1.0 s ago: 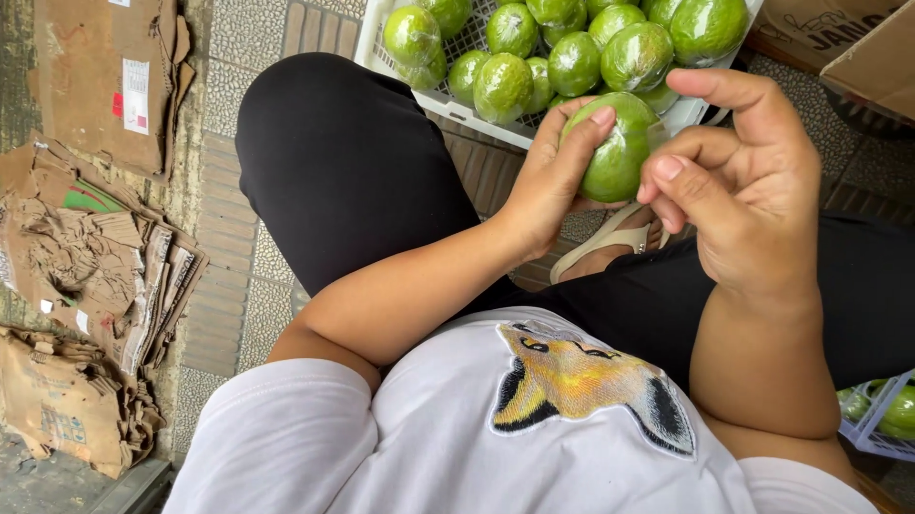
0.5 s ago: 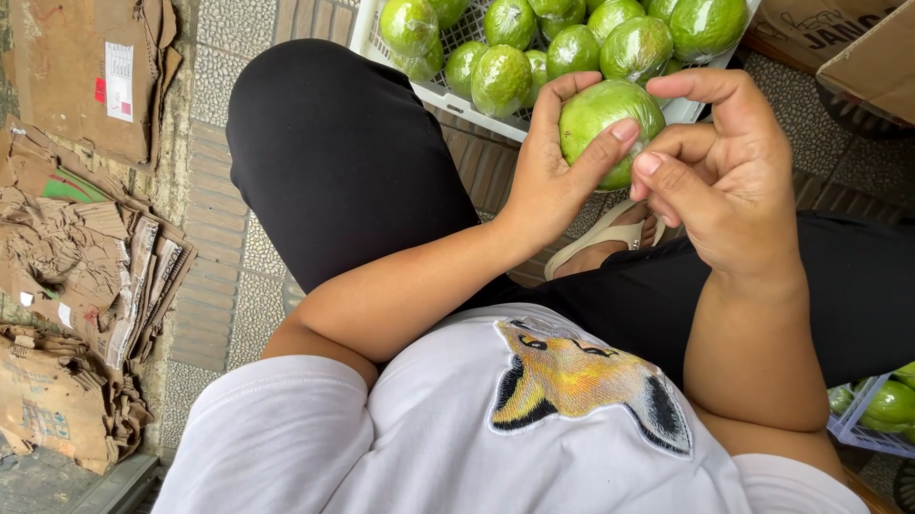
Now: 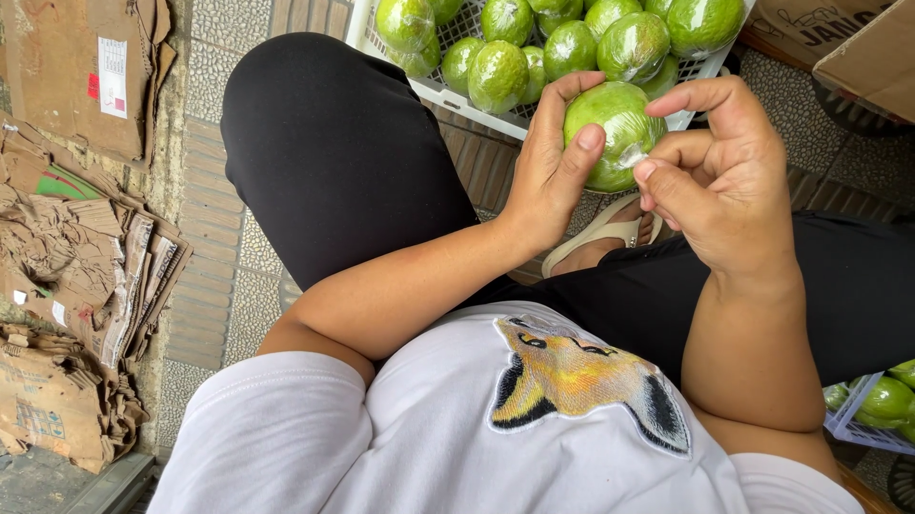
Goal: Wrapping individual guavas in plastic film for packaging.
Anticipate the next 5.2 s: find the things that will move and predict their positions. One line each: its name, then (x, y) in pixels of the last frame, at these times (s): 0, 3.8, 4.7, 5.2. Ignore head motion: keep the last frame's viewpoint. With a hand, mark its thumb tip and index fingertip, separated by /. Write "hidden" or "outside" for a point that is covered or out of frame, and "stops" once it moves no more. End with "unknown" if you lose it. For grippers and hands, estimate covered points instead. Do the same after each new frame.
medium film-wrapped green guava: (612, 136) outside stops
small film-wrapped green guava: (405, 21) (405, 21) (433, 20) outside
left hand: (589, 130)/(600, 82) (725, 51)/(757, 95) unknown
right hand: (637, 161)/(658, 113) outside (413, 42)/outside outside

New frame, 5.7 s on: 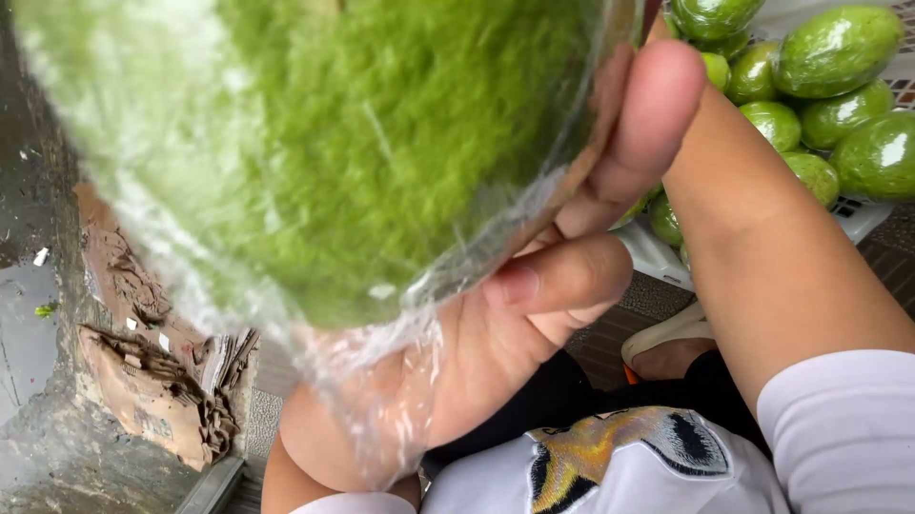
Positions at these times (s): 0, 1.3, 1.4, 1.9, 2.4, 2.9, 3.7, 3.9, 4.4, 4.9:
large film-wrapped green guava: (343, 143) (821, 449) (847, 450) (848, 433) (811, 406) (805, 399) (807, 392) (836, 419) (833, 417) (819, 416)
left hand: (435, 102)/(580, 11) (773, 333)/(843, 351) (781, 339)/(817, 333) (803, 346)/(784, 314) (787, 339)/(771, 310) (776, 326)/(762, 305) (760, 324)/(764, 306) (771, 336)/(783, 318) (762, 336)/(750, 295) (775, 349)/(766, 302)

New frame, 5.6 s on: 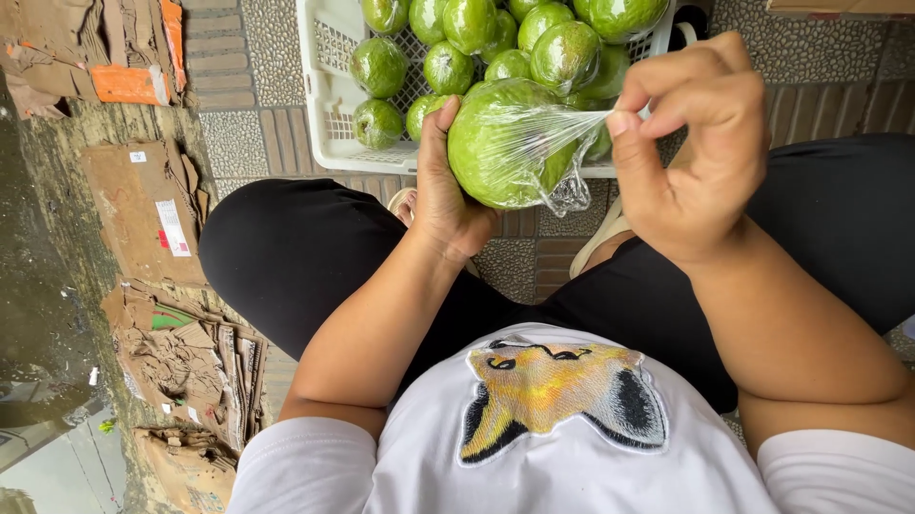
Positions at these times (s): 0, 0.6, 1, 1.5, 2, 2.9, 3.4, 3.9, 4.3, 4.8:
large film-wrapped green guava: (512, 143) (509, 141) (524, 153) (511, 143) (527, 148) (561, 203) (562, 234) (571, 224) (564, 232) (579, 250)
left hand: (450, 103)/(478, 106) (448, 105)/(474, 100) (476, 113)/(500, 106) (455, 102)/(500, 107) (470, 109)/(523, 120) (600, 244)/(586, 125) (592, 252)/(579, 166) (591, 250)/(577, 159) (589, 232)/(570, 160) (574, 184)/(589, 203)
right hand: (634, 103)/(652, 126) (641, 111)/(669, 79) (569, 157)/(582, 135) (585, 166)/(591, 154) (561, 226)/(564, 58) (540, 161)/(548, 179) (577, 184)/(571, 173) (591, 176)/(602, 136) (537, 189)/(560, 194) (526, 185)/(535, 181)

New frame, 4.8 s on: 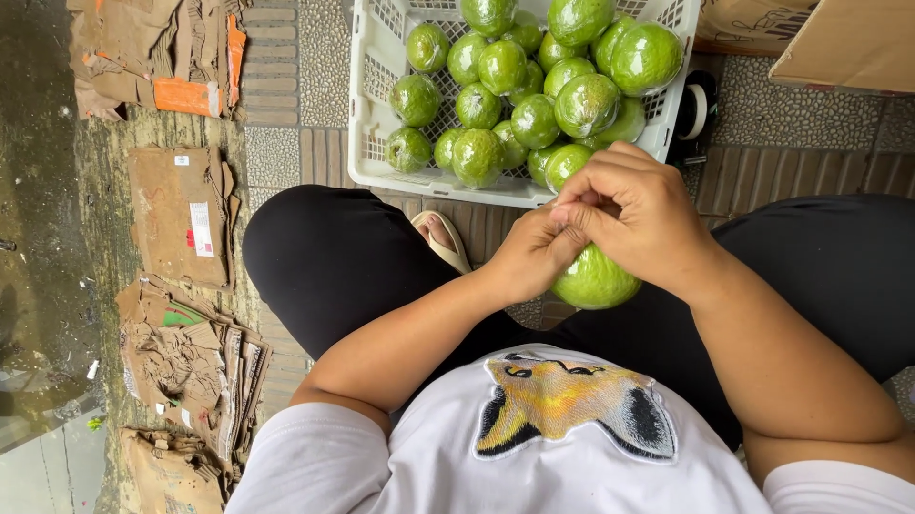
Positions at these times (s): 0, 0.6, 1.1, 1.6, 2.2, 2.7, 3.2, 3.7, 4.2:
large film-wrapped green guava: (595, 268) (574, 204) (565, 185) (576, 184) (552, 207) (574, 183) (517, 149) (545, 173) (551, 173)
left hand: (593, 210)/(605, 229) (520, 148)/(559, 142) (482, 117)/(521, 123) (519, 186)/(489, 191) (524, 203)/(487, 195) (520, 164)/(557, 154) (431, 150)/(545, 129) (451, 148)/(557, 158) (463, 142)/(559, 157)
right hand: (551, 205)/(559, 202) (557, 264)/(569, 154) (624, 131)/(558, 142) (629, 185)/(589, 134) (600, 146)/(541, 176) (626, 166)/(602, 110) (737, 153)/(735, 148) (678, 146)/(681, 151) (687, 157)/(680, 166)

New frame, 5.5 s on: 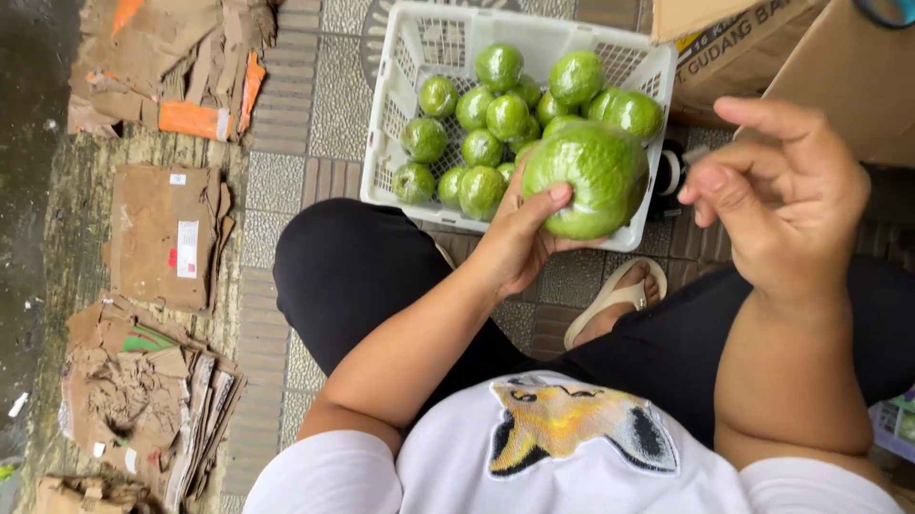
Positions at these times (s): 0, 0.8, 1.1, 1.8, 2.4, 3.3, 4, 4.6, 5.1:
large film-wrapped green guava: (583, 180) (567, 174) (556, 169) (557, 183) (594, 184) (559, 193) (575, 201) stops
left hand: (567, 187)/(562, 140) (531, 183)/(530, 127) (562, 188)/(515, 125) (567, 210)/(508, 137) (507, 158)/(557, 160) (528, 177)/(528, 152) (551, 192)/(543, 160) (554, 188)/(539, 157) (552, 183)/(545, 161)
right hand: (701, 163)/(727, 111) (587, 204)/(592, 179) (573, 206)/(576, 186) (604, 199)/(630, 167) (575, 240)/(664, 123) (613, 199)/(629, 215) (652, 181)/(651, 182) (653, 185)/(653, 163) (674, 172)/(675, 179)

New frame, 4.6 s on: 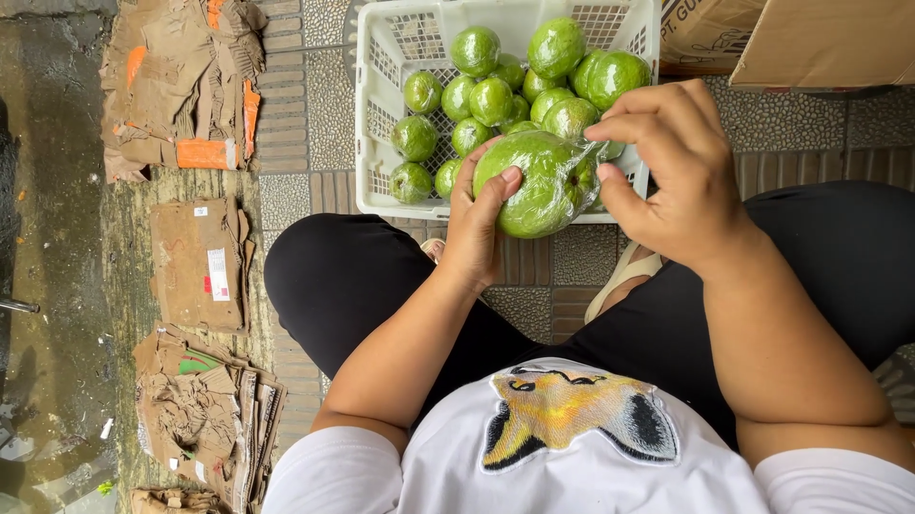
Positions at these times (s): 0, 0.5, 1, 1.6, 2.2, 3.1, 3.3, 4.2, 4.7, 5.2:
large film-wrapped green guava: (533, 184) (535, 183) (514, 178) (511, 170) (517, 178) (525, 178) (527, 178) (519, 173) (517, 179) (507, 170)
left hand: (512, 173)/(503, 142) (508, 169)/(510, 145) (494, 157)/(490, 142) (484, 167)/(475, 138) (501, 176)/(484, 138) (507, 158)/(497, 135) (505, 162)/(494, 136) (497, 161)/(493, 142) (502, 167)/(491, 141) (480, 165)/(469, 137)
right hand: (608, 156)/(601, 133) (618, 139)/(624, 146) (542, 184)/(569, 191) (617, 149)/(638, 130) (581, 160)/(572, 128) (619, 131)/(613, 122) (620, 141)/(618, 123) (622, 170)/(606, 164) (559, 194)/(576, 182) (588, 189)/(598, 188)

